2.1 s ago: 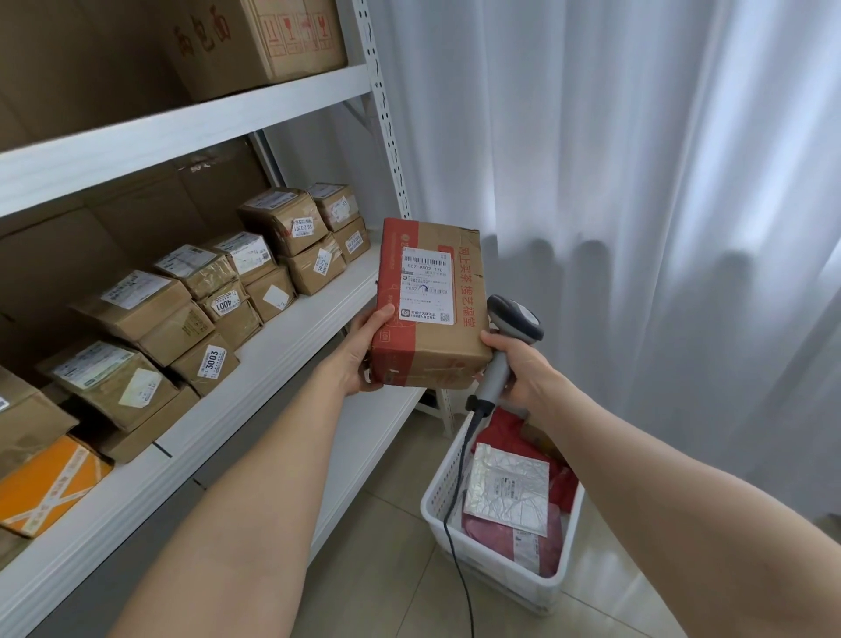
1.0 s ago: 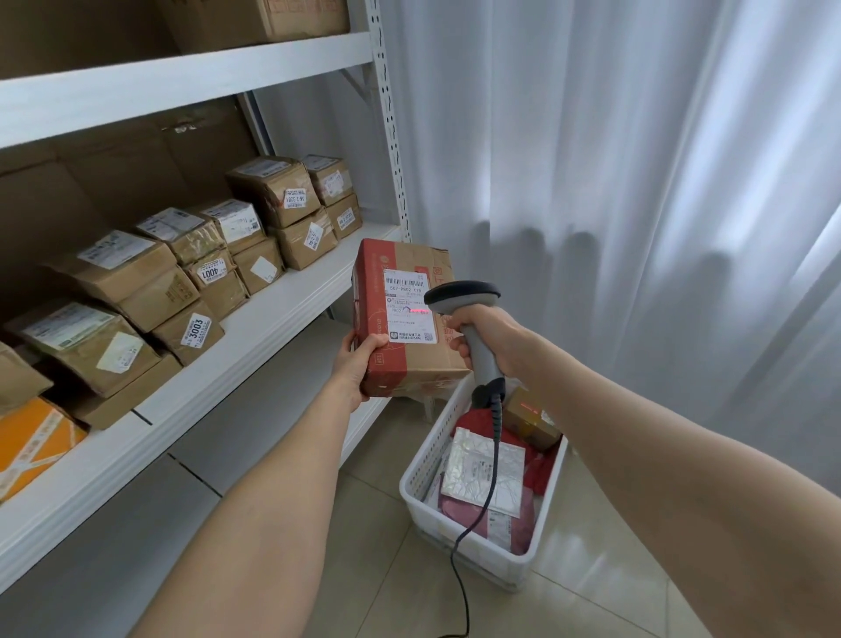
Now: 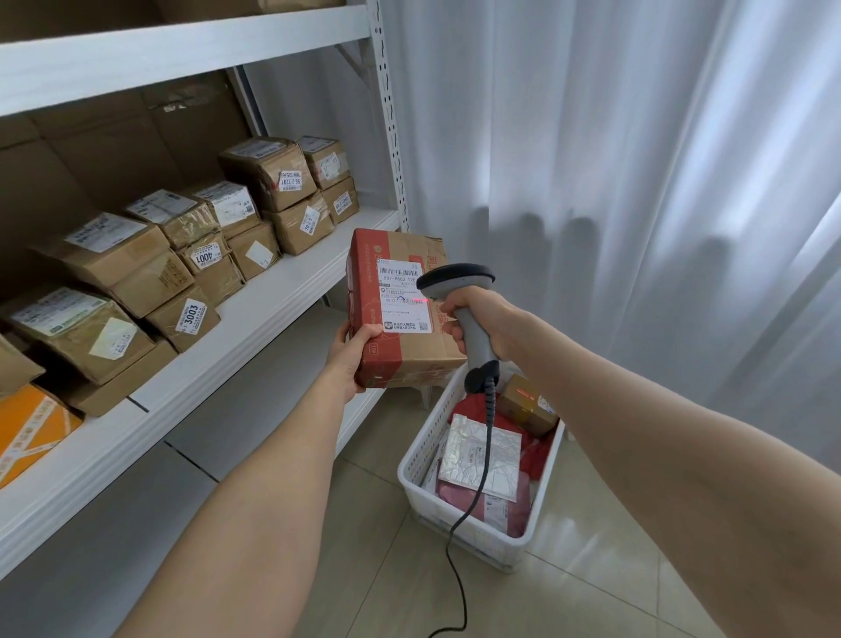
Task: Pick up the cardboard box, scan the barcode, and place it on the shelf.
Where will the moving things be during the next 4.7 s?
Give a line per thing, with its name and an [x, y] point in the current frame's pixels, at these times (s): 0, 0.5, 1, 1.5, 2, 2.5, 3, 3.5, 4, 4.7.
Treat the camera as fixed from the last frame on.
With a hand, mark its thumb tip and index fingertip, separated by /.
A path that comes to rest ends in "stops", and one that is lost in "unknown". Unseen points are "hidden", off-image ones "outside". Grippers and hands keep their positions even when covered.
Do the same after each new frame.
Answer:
red and brown cardboard box: [401, 308] [398, 309] [396, 310] [412, 310] [402, 351] [359, 479] [161, 600] outside outside outside
corded handheld barcode scanner: [468, 310] [467, 309] [468, 306] [473, 291] [445, 318] [385, 397] [267, 491] outside outside outside
left hand: [381, 325]/[364, 320] [380, 325]/[364, 322] [379, 326]/[363, 323] [389, 331]/[372, 324] [365, 366]/[344, 363] [317, 458]/[310, 480] [182, 570]/[183, 599] outside outside outside
right hand: [440, 313]/[441, 317] [441, 312]/[440, 318] [441, 310]/[440, 314] [444, 291]/[444, 294] [417, 323]/[415, 324] [356, 406]/[362, 406] [239, 507]/[247, 503] outside outside outside

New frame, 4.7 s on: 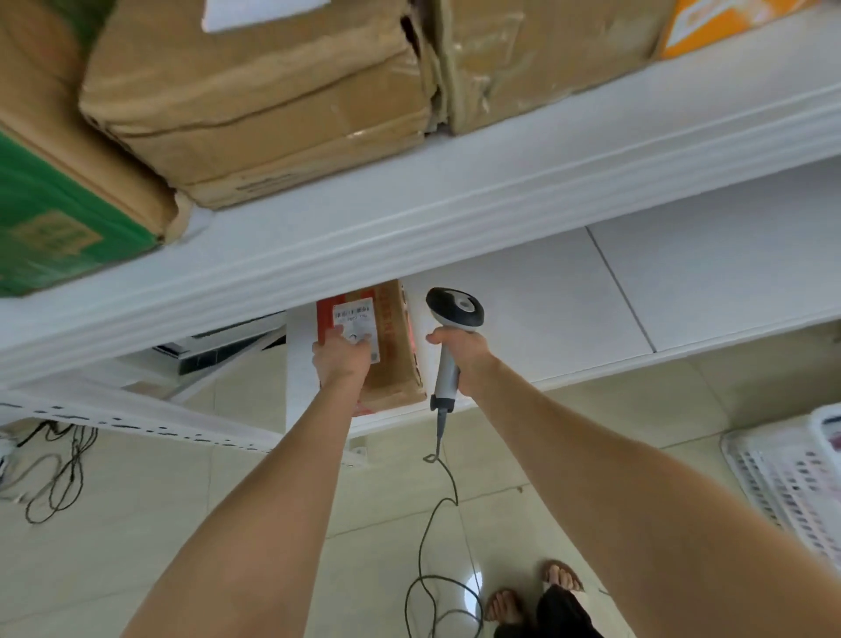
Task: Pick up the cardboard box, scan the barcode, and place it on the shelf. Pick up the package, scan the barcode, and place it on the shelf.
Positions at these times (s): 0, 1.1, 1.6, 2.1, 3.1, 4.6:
red and brown cardboard box: [372, 345] outside stops
corded handheld barcode scanner: [451, 337] outside outside outside outside outside
left hand: [361, 338]/[342, 329] outside outside outside outside outside
right hand: [427, 345]/[438, 344] outside outside outside outside outside

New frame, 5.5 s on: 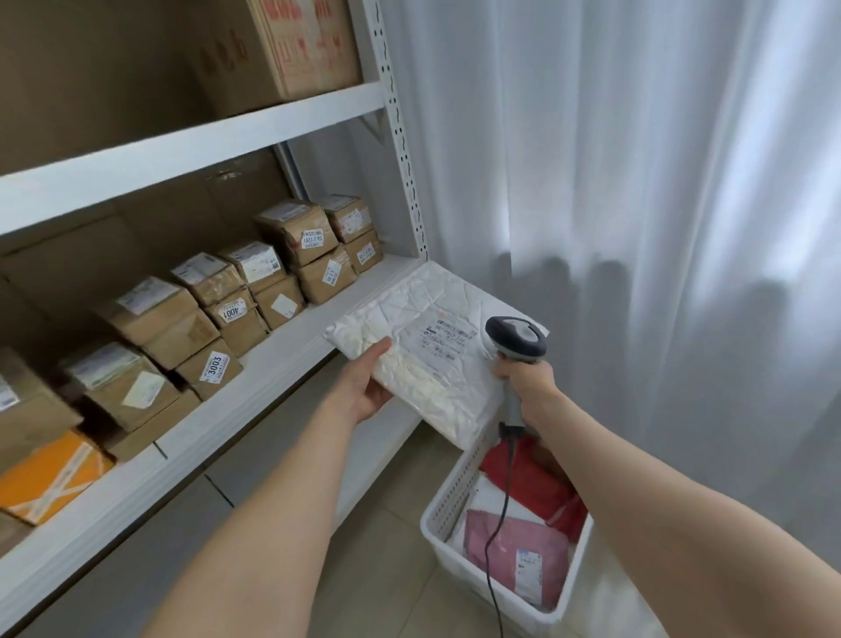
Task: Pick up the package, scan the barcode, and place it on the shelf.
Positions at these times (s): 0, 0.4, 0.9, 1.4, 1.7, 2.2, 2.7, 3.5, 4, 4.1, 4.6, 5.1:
corded handheld barcode scanner: [514, 363] [486, 377] [435, 388] [427, 381] [427, 379] [423, 392] [342, 457] [159, 583] [157, 621] [157, 628] [163, 629] [188, 587]
shiny white padded mailer: [434, 349] [388, 348] [371, 360] [363, 362] [357, 362] [340, 387] [257, 496] outside outside outside outside outside
left hand: [397, 345]/[397, 349] [389, 392]/[383, 382] [384, 407]/[376, 398] [378, 408]/[369, 398] [376, 408]/[366, 398] [361, 425]/[353, 416] [275, 519]/[266, 507] outside outside outside outside outside
right hand: [493, 375]/[495, 363] [461, 381]/[467, 377] [416, 386]/[418, 384] [409, 379]/[410, 377] [409, 379]/[411, 377] [397, 392]/[413, 390] [318, 463]/[340, 458] [132, 605]/[150, 592] outside/[148, 633] outside outside [169, 604]/[177, 600]

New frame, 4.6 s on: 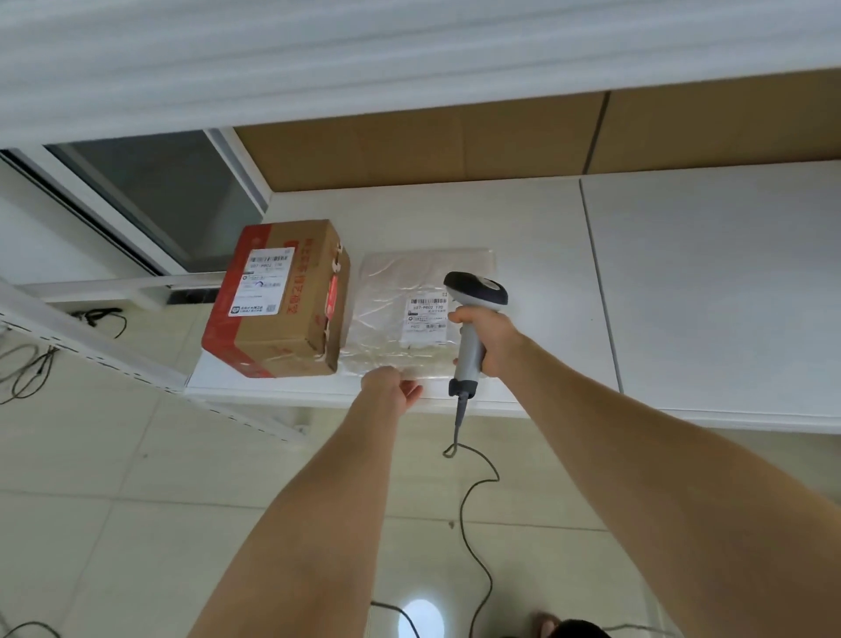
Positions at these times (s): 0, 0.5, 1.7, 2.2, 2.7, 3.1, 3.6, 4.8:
corded handheld barcode scanner: [472, 322] [543, 316] hidden hidden outside outside outside hidden
left hand: [403, 379]/[403, 372] [452, 330]/[443, 326] outside outside outside outside outside unknown
right hand: [444, 319]/[456, 319] [515, 314]/[516, 315] unknown

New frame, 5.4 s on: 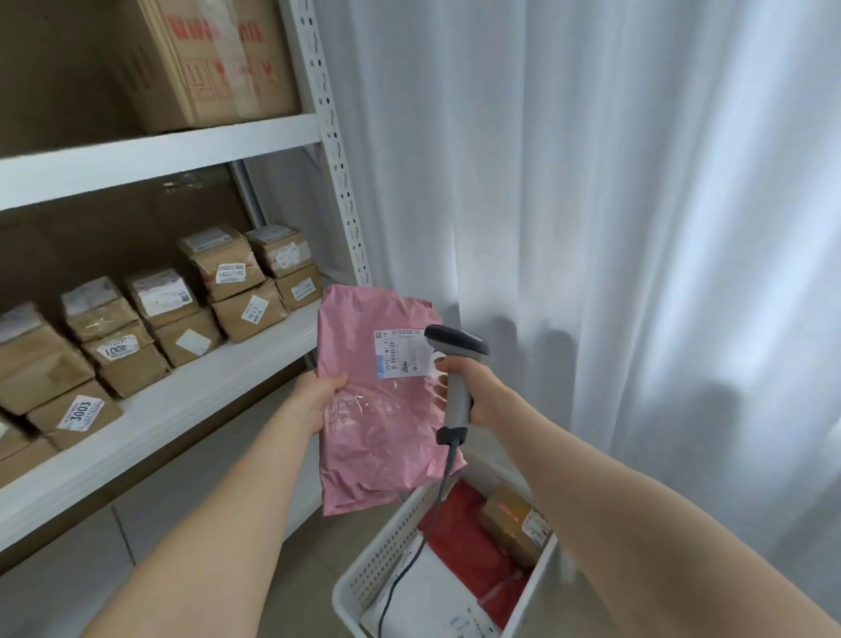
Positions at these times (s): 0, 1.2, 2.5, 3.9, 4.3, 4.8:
corded handheld barcode scanner: [457, 371] [393, 445] [370, 455] [178, 579] outside outside
pink plastic mailer bag: [382, 399] [310, 473] [276, 487] outside outside outside
left hand: [351, 380]/[351, 380] [302, 451]/[288, 452] [268, 456]/[257, 451] outside outside outside
right hand: [434, 373]/[436, 373] [371, 446]/[375, 442] [341, 455]/[346, 447] [123, 602]/[165, 581] outside outside

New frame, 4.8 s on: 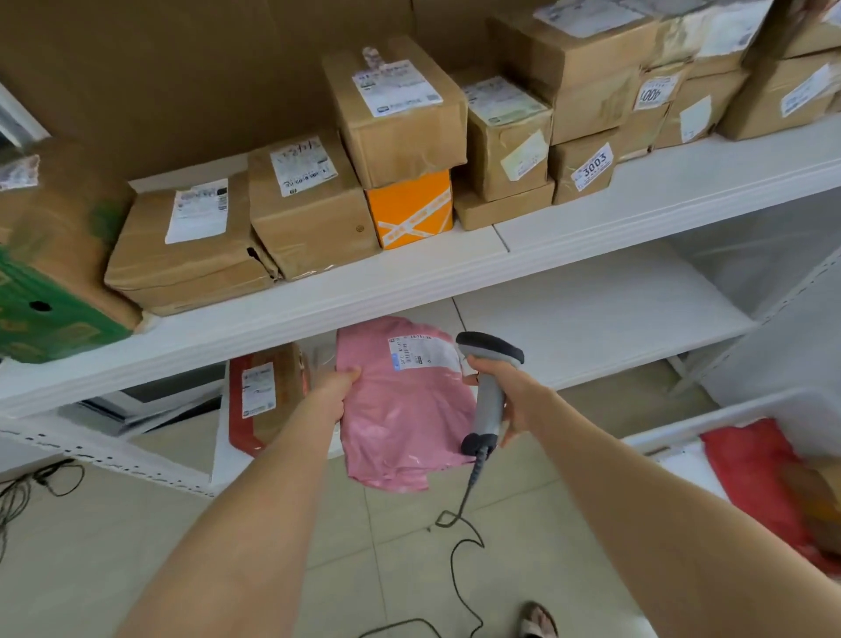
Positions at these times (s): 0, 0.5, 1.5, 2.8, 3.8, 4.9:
corded handheld barcode scanner: [489, 380] [488, 348] [453, 358] outside [795, 514] [754, 504]
pink plastic mailer bag: [405, 401] [437, 361] [410, 366] [545, 383] hidden hidden
flat white plastic mailer bag: [690, 471] [690, 471] [690, 471] [690, 471] [699, 514] [695, 513]
left hand: [364, 368]/[354, 376] [408, 359]/[408, 355] [385, 374]/[376, 365] [796, 471]/[779, 440] [726, 483]/[706, 462] [722, 485]/[716, 480]
right hand: [459, 366]/[457, 390] [470, 346]/[475, 347] [439, 354]/[443, 357] outside [787, 498]/[783, 504] [750, 491]/[745, 495]

